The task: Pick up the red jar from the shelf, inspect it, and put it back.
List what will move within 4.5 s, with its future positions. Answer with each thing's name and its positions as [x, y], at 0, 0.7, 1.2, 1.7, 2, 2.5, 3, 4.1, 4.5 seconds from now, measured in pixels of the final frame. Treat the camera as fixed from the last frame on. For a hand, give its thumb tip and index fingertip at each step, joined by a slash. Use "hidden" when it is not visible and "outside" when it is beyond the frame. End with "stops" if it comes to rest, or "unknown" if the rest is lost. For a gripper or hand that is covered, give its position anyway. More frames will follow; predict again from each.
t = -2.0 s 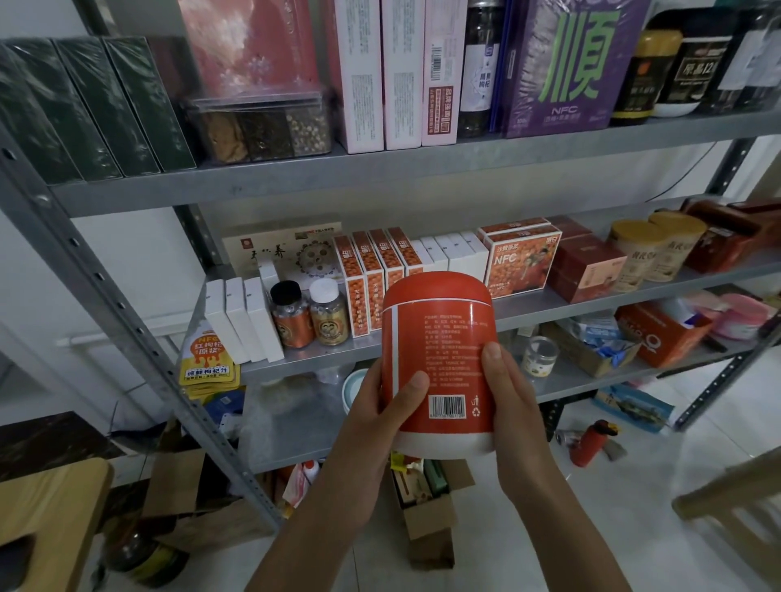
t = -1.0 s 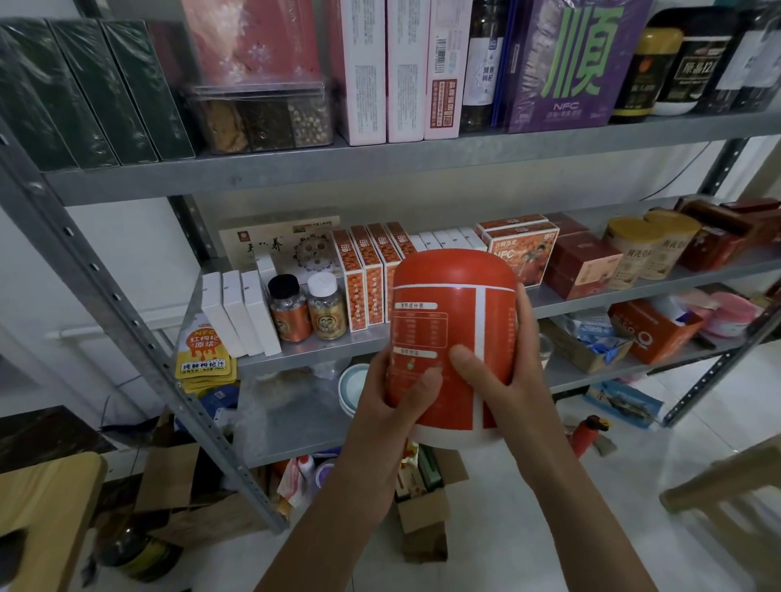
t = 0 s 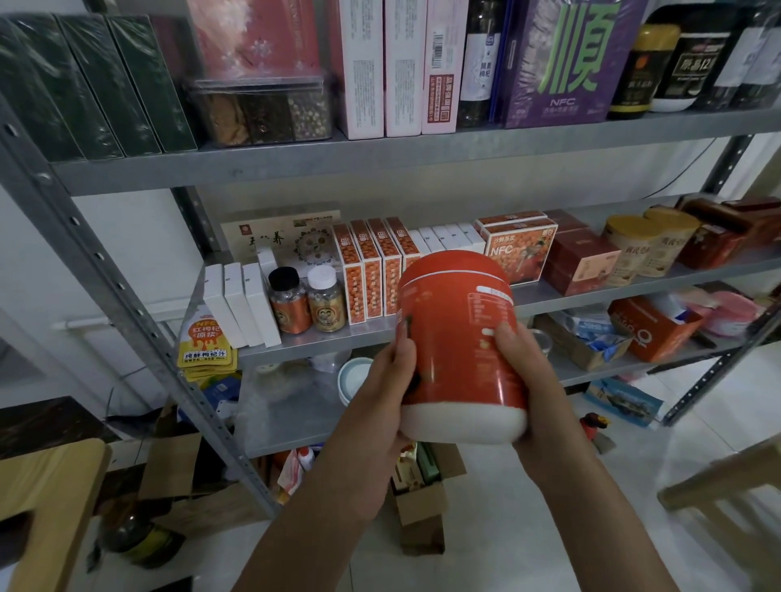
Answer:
large red canister: [461, 347] [489, 347] [524, 358] [438, 326] [362, 300] [299, 260] [295, 235] [307, 258] [307, 258]
left hand: [401, 338]/[429, 329] [457, 353]/[483, 348] [556, 421]/[489, 318] [460, 385]/[389, 284] [383, 334]/[326, 259] [272, 279]/[250, 239] [269, 271]/[271, 254] [266, 272]/[277, 254] [274, 262]/[270, 246]
right hand: [483, 346]/[472, 305] [562, 323]/[501, 323] [556, 390]/[526, 301] [464, 415]/[462, 270] [346, 325]/[355, 237] [291, 304]/[309, 228] [292, 266]/[302, 195] [300, 282]/[337, 269] [312, 288]/[336, 274]

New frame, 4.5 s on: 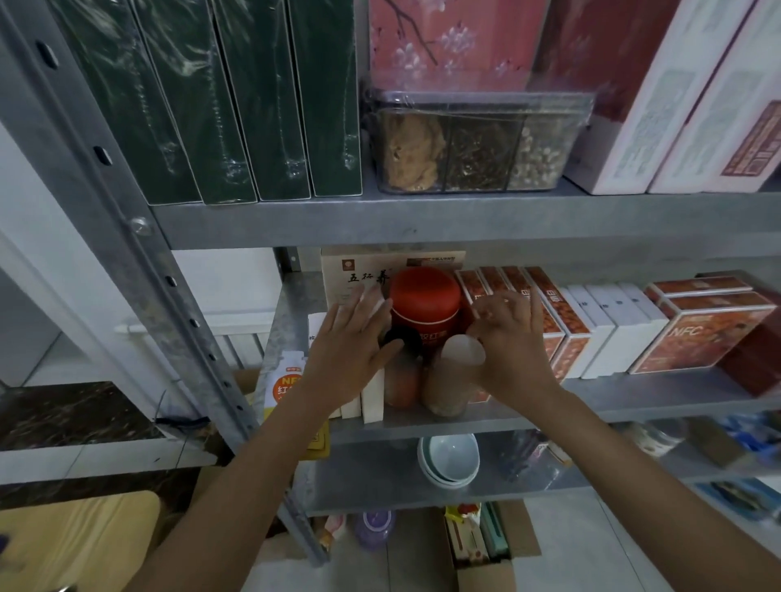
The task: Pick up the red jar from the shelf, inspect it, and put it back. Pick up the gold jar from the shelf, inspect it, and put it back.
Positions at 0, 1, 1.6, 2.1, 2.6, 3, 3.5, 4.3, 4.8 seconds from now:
gold jar with white cap: [453, 376] [562, 411] [587, 407] [608, 408] [601, 401] [611, 392] [595, 371] [523, 370] [450, 378]
left hand: [402, 332]/[387, 298] [528, 378]/[609, 425] [545, 362]/[570, 372] [577, 379]/[584, 403] [561, 371]/[577, 398] [571, 360]/[633, 398] [524, 359]/[583, 381] [509, 408]/[463, 350] [370, 393]/[358, 336]
right hand: [443, 367]/[474, 349] [515, 343]/[511, 359] [536, 338]/[524, 334] [550, 333]/[550, 327] [547, 337]/[546, 334] [553, 321]/[543, 334] [569, 295]/[540, 300] [497, 356]/[496, 301] [450, 380]/[432, 348]

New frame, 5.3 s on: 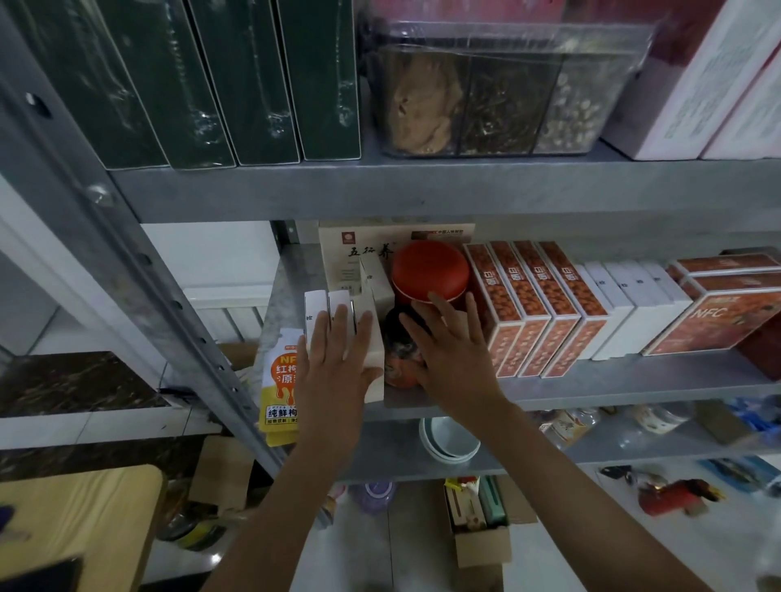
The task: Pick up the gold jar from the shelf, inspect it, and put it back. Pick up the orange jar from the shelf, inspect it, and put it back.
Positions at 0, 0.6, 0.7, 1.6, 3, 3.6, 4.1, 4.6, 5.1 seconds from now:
orange jar with black cap: [402, 352] [410, 340] [416, 331] [453, 395] [458, 376] [462, 371] [466, 362] [462, 360] [445, 355]
left hand: [371, 372]/[359, 315] [376, 349]/[356, 314] [367, 339]/[352, 300] [419, 356]/[473, 381] [428, 353]/[445, 375] [454, 367]/[454, 364] [490, 418]/[452, 352] [479, 421]/[437, 327] [444, 389]/[419, 325]
right hand: [406, 352]/[410, 321] [400, 344]/[419, 302] [413, 327]/[437, 286] [444, 335]/[415, 317] [433, 321]/[451, 308] [446, 314]/[455, 293] [454, 311]/[476, 285] [459, 348]/[484, 289] [448, 366]/[454, 289]

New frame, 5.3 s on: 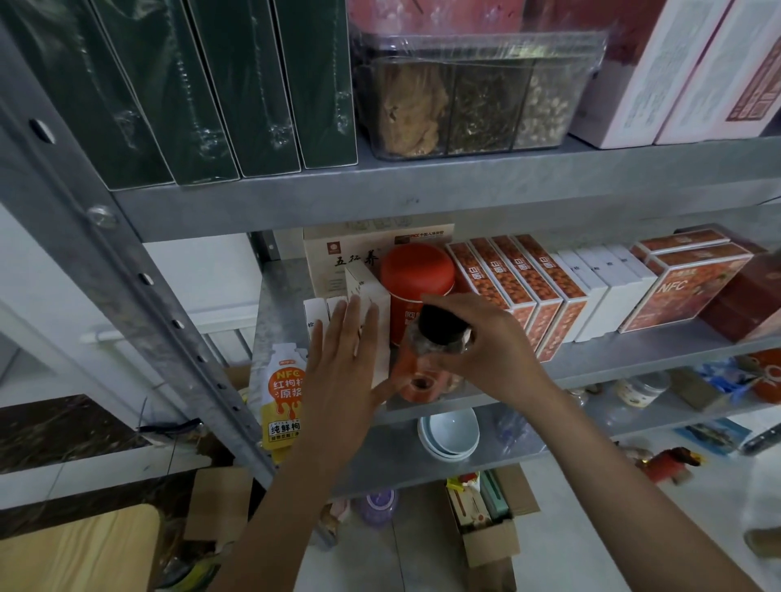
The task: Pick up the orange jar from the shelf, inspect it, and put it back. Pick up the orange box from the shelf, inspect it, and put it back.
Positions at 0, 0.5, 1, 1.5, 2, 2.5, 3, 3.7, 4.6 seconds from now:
orange jar with black cap: [431, 354] [407, 369] stops
orange NFC box: [475, 276] [475, 276] [475, 276] [522, 318] [632, 336] outside outside outside outside
left hand: [408, 366]/[368, 314] [379, 400]/[361, 331] [433, 379]/[407, 312] [450, 389]/[448, 329] [449, 374]/[448, 330] [607, 385]/[621, 381] [642, 360]/[620, 349] [760, 420]/[710, 373] [669, 401]/[652, 383]
right hand: [423, 366]/[422, 297] [401, 379]/[392, 325] [491, 318]/[501, 283] [492, 380]/[528, 362] [590, 401]/[619, 363] [762, 381]/[742, 368] [774, 399]/[703, 373] [772, 384]/[725, 370] outside/[777, 351]

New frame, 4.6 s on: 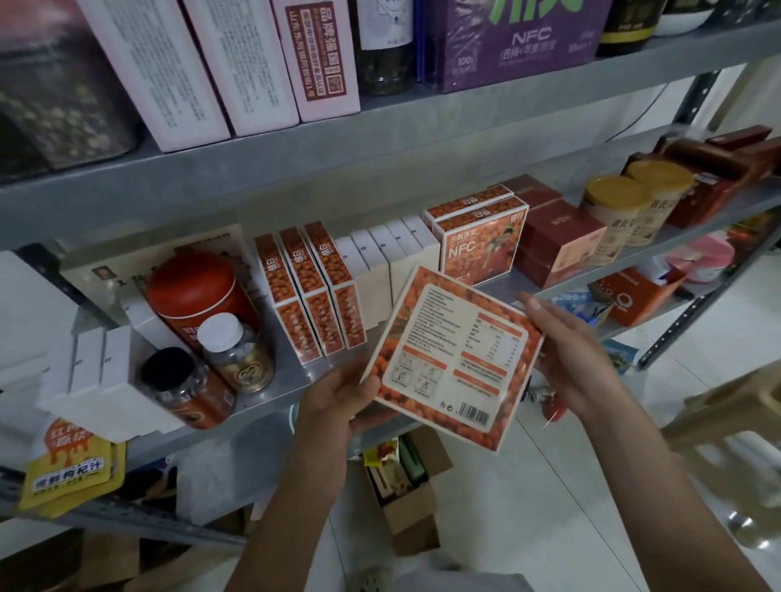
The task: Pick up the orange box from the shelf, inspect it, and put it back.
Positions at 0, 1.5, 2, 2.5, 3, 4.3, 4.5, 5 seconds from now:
orange NFC box: [453, 358] [479, 348] [381, 342] [320, 305] [251, 308] [242, 318] [253, 304] [246, 300]
left hand: [377, 379]/[384, 360] [440, 387]/[420, 335] [331, 341]/[329, 311] [253, 348]/[218, 304] [252, 392]/[234, 336] [238, 376]/[224, 325] stops
right hand: [523, 302]/[506, 303] [474, 327]/[482, 326] [432, 341]/[433, 285] [378, 305]/[383, 256] [281, 314]/[307, 270] [253, 328]/[257, 282] [272, 329]/[266, 276] [271, 337]/[292, 289]

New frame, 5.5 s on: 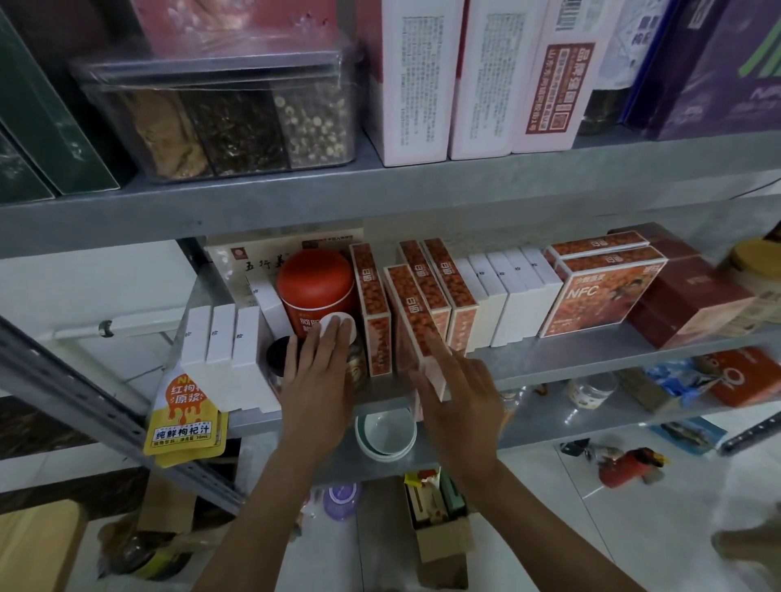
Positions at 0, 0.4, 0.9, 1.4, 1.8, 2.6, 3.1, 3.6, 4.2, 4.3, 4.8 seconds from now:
orange NFC box: [417, 326] [477, 355] [520, 352] [523, 344] [486, 351] [519, 381] [485, 415] [483, 381] [486, 347] [491, 347] [587, 391]
left hand: [343, 391]/[342, 323] [372, 356]/[358, 323] [457, 398]/[439, 367] [459, 386]/[434, 356] [488, 397]/[496, 351] [482, 417]/[460, 342] [444, 376]/[432, 379] [417, 335]/[430, 337] [481, 381]/[492, 341] [491, 383]/[496, 340] [538, 414]/[512, 360]
right hand: [415, 360]/[430, 330] [556, 322]/[574, 295] [580, 307]/[551, 313] [562, 367]/[564, 355] [553, 323]/[499, 312] [634, 303]/[559, 353] [539, 318]/[536, 309] [522, 379]/[505, 345] [528, 348]/[510, 318] [538, 346]/[514, 318] [619, 351]/[585, 340]

